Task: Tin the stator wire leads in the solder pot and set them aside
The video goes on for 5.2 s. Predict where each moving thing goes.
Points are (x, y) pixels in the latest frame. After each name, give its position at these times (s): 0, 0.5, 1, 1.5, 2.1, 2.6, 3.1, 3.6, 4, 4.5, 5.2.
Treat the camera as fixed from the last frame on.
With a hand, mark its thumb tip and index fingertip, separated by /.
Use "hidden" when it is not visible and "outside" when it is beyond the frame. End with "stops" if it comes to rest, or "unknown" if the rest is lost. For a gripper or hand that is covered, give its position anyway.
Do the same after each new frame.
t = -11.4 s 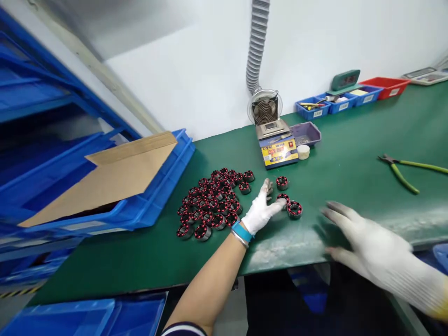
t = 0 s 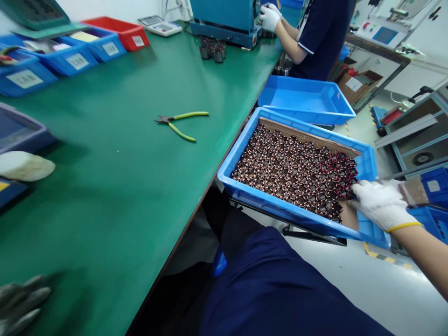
black stator with red windings: hidden hidden hidden hidden (19, 284) (37, 284) (22, 288) (5, 296) outside outside outside

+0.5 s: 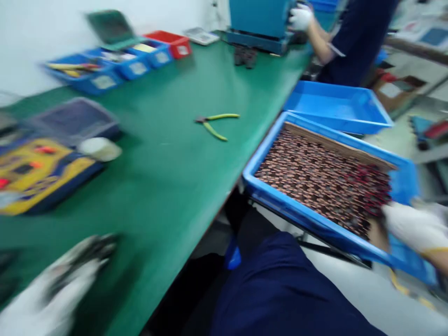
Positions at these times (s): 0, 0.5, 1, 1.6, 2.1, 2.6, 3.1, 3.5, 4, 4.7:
black stator with red windings: hidden hidden hidden (102, 236) (112, 239) (103, 240) (93, 243) (74, 242) (70, 232) (46, 239)

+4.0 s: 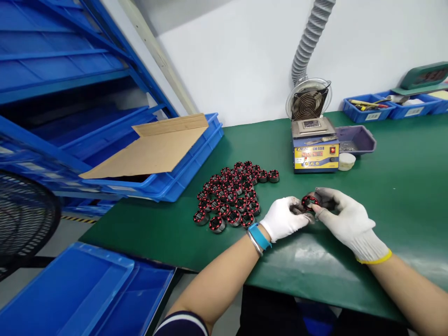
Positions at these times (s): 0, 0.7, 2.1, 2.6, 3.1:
black stator with red windings: (310, 203) (313, 203) (339, 109) (318, 101) (318, 102)
left hand: (311, 215)/(306, 212) (302, 197)/(295, 207) (338, 245)/(325, 238) (329, 241)/(317, 235) (321, 236)/(316, 228)
right hand: (313, 205)/(314, 192) (313, 206)/(315, 192) (333, 105)/(346, 95) (314, 112)/(320, 103) (314, 111)/(320, 104)

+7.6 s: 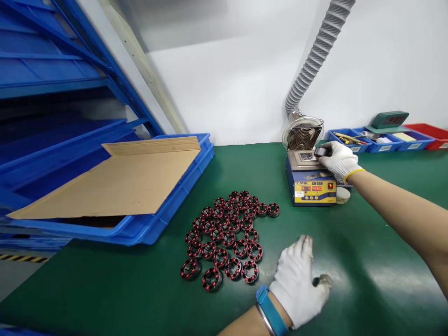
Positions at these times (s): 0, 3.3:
black stator with red windings: (321, 152) (345, 236)
black stator with red windings: (274, 209) (308, 250)
left hand: (327, 282)/(308, 237) (320, 262)/(312, 232)

